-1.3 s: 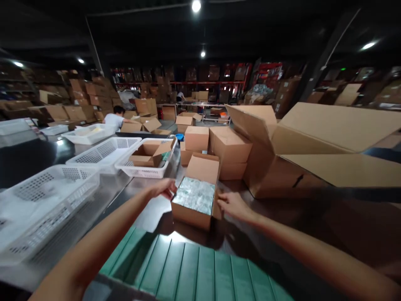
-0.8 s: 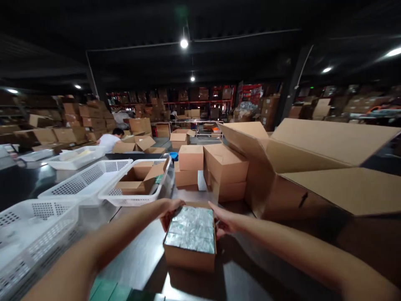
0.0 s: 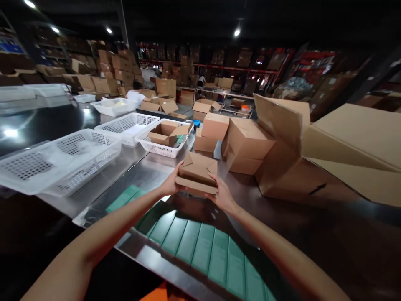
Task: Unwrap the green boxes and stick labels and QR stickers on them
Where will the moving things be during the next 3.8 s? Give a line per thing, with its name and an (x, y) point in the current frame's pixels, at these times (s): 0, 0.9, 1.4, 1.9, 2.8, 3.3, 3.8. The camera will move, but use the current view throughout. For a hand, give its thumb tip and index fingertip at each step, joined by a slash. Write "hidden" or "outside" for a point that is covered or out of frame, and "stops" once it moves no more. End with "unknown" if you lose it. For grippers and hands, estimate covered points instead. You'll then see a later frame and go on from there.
small cardboard carton: (198, 174) (196, 141) (212, 142) (210, 141) (207, 140) stops
block of wrapped green boxes: (198, 180) (191, 175) stops
green box: hidden hidden hidden hidden (197, 198) (204, 241) (204, 239)
left hand: (189, 189)/(183, 160) (184, 152)/(166, 122) (119, 177)/(118, 160) (55, 237)/(59, 226) (181, 220)/(185, 218) (208, 259)/(203, 233) (202, 253)/(200, 227)
right hand: (206, 195)/(208, 175) (215, 160)/(224, 137) (225, 132)/(228, 134) unknown

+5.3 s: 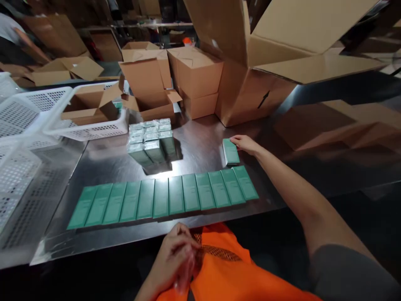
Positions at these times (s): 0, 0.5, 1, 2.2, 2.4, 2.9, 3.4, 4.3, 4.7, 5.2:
green box: (231, 152) (222, 156) stops
green box: hidden hidden (154, 197) (170, 185) (172, 185) (175, 186) (206, 135) (205, 159) stops
green box: hidden hidden hidden hidden hidden hidden hidden hidden (132, 159) (137, 194)
crumpled clear plastic wrappers: (185, 272) hidden hidden (157, 201) (157, 200) (164, 204) (176, 203) (163, 249) (159, 262) (151, 211)
left hand: (191, 245)/(196, 251) (164, 250)/(164, 255) unknown
right hand: (227, 140)/(228, 141) (156, 155)/(149, 143) (174, 196)/(170, 173) (175, 192)/(173, 173) (173, 192)/(173, 179) (181, 200)/(174, 169) (212, 124)/(213, 120) (205, 143)/(203, 134) (138, 157)/(129, 150) (165, 197)/(163, 177)

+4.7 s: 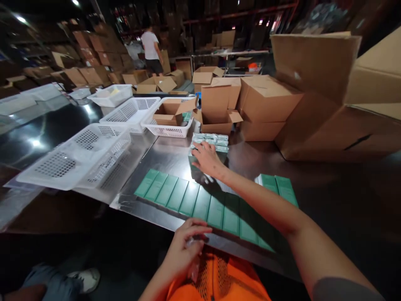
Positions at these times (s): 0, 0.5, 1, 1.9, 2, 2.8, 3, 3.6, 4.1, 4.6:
green box: (197, 163) (198, 193) (214, 196) (228, 187) (246, 175) (255, 187) stops
green box: hidden hidden hidden hidden hidden hidden hidden (223, 153) (206, 188) (205, 200)
crumpled clear plastic wrappers: (195, 263) (199, 213) (202, 207) (213, 209) (216, 213) (194, 238) (192, 239) (193, 242) (194, 216) (190, 207)
left hand: (204, 241)/(211, 231) (201, 191)/(202, 187) (210, 206)/(206, 188) (205, 214)/(212, 217) (206, 224)/(213, 230) (195, 227)/(186, 243) (191, 228)/(184, 243) (207, 240)/(206, 238) (194, 196)/(194, 182) (203, 210)/(201, 191)
right hand: (195, 161)/(190, 154) (213, 206)/(215, 187) (218, 204)/(217, 191) (236, 176)/(231, 173) (253, 158)/(246, 159) (257, 174)/(254, 175) (257, 174)/(253, 174) (220, 160)/(218, 146) (223, 189)/(221, 176) (208, 209)/(207, 188)

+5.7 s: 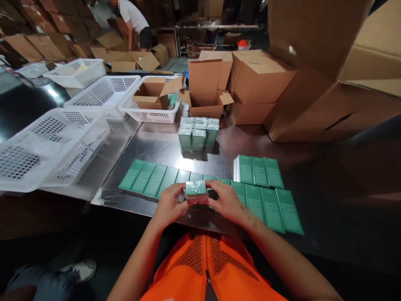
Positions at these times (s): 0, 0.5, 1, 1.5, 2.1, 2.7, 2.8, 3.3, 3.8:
green box: (196, 191) (196, 190) (236, 153) (237, 166) stops
green box: hidden hidden hidden hidden (197, 150) (194, 184) (197, 183) (197, 183) (198, 179)
crumpled clear plastic wrappers: (182, 199) (186, 204) (204, 225) (180, 223) (170, 211) (179, 194) (182, 192) (183, 193) (183, 190)
left hand: (194, 199)/(193, 191) (186, 197)/(185, 195) (197, 227)/(192, 240) (180, 225)/(179, 228) (182, 199)/(182, 190) (197, 196)/(188, 178) (198, 193)/(191, 177) (195, 196)/(193, 180) (195, 186)/(192, 173)
right hand: (201, 198)/(197, 187) (198, 188)/(197, 176) (233, 134)/(232, 137) (227, 149)/(226, 138) (206, 154)/(207, 138) (202, 202)/(199, 173) (204, 195)/(202, 170) (200, 201)/(200, 176) (202, 185)/(198, 170)

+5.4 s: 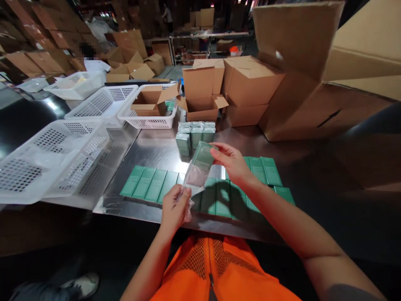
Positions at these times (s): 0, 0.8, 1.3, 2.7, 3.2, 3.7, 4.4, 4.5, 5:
green box: (200, 165) (219, 166) stops
green box: hidden (204, 163) (204, 163) (204, 163) (204, 163) (204, 163) (196, 165) (197, 162) (198, 186)
crumpled clear plastic wrappers: (187, 201) (180, 230) (178, 237) (198, 226) (187, 222) (179, 219) (169, 211) (176, 203) (186, 194)
left hand: (189, 188)/(186, 199) (179, 217)/(168, 219) (183, 214)/(185, 229) (190, 187)/(185, 217) unknown
right hand: (211, 147)/(209, 145) (218, 152)/(219, 155) (191, 146)/(188, 132) unknown

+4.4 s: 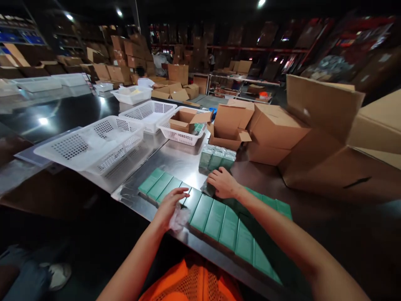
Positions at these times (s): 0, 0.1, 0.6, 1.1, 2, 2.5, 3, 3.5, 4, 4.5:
green box: (210, 186) (212, 183) (212, 204) (211, 202) (221, 203) (225, 168) (220, 187) stops
green box: hidden hidden hidden hidden hidden hidden hidden hidden (200, 169) (201, 206)
crumpled clear plastic wrappers: (179, 218) (187, 213) (198, 208) (194, 209) (201, 217) (201, 219) (183, 237) (183, 246) (181, 223) (189, 221)
left hand: (187, 193)/(187, 190) (193, 188)/(191, 185) (214, 216)/(210, 200) (202, 212)/(201, 197) (207, 221)/(209, 210) (191, 234)/(192, 243) (180, 237)/(184, 228) (185, 237)/(182, 250) (187, 194)/(186, 188) (197, 212)/(195, 196)
right hand: (216, 188)/(210, 181) (217, 187)/(212, 180) (223, 216)/(225, 190) (209, 218)/(213, 198) (226, 197)/(224, 185) (232, 158)/(228, 159) (223, 177)/(220, 177) (212, 161)/(211, 150) (206, 176)/(209, 163) (202, 212)/(204, 196)

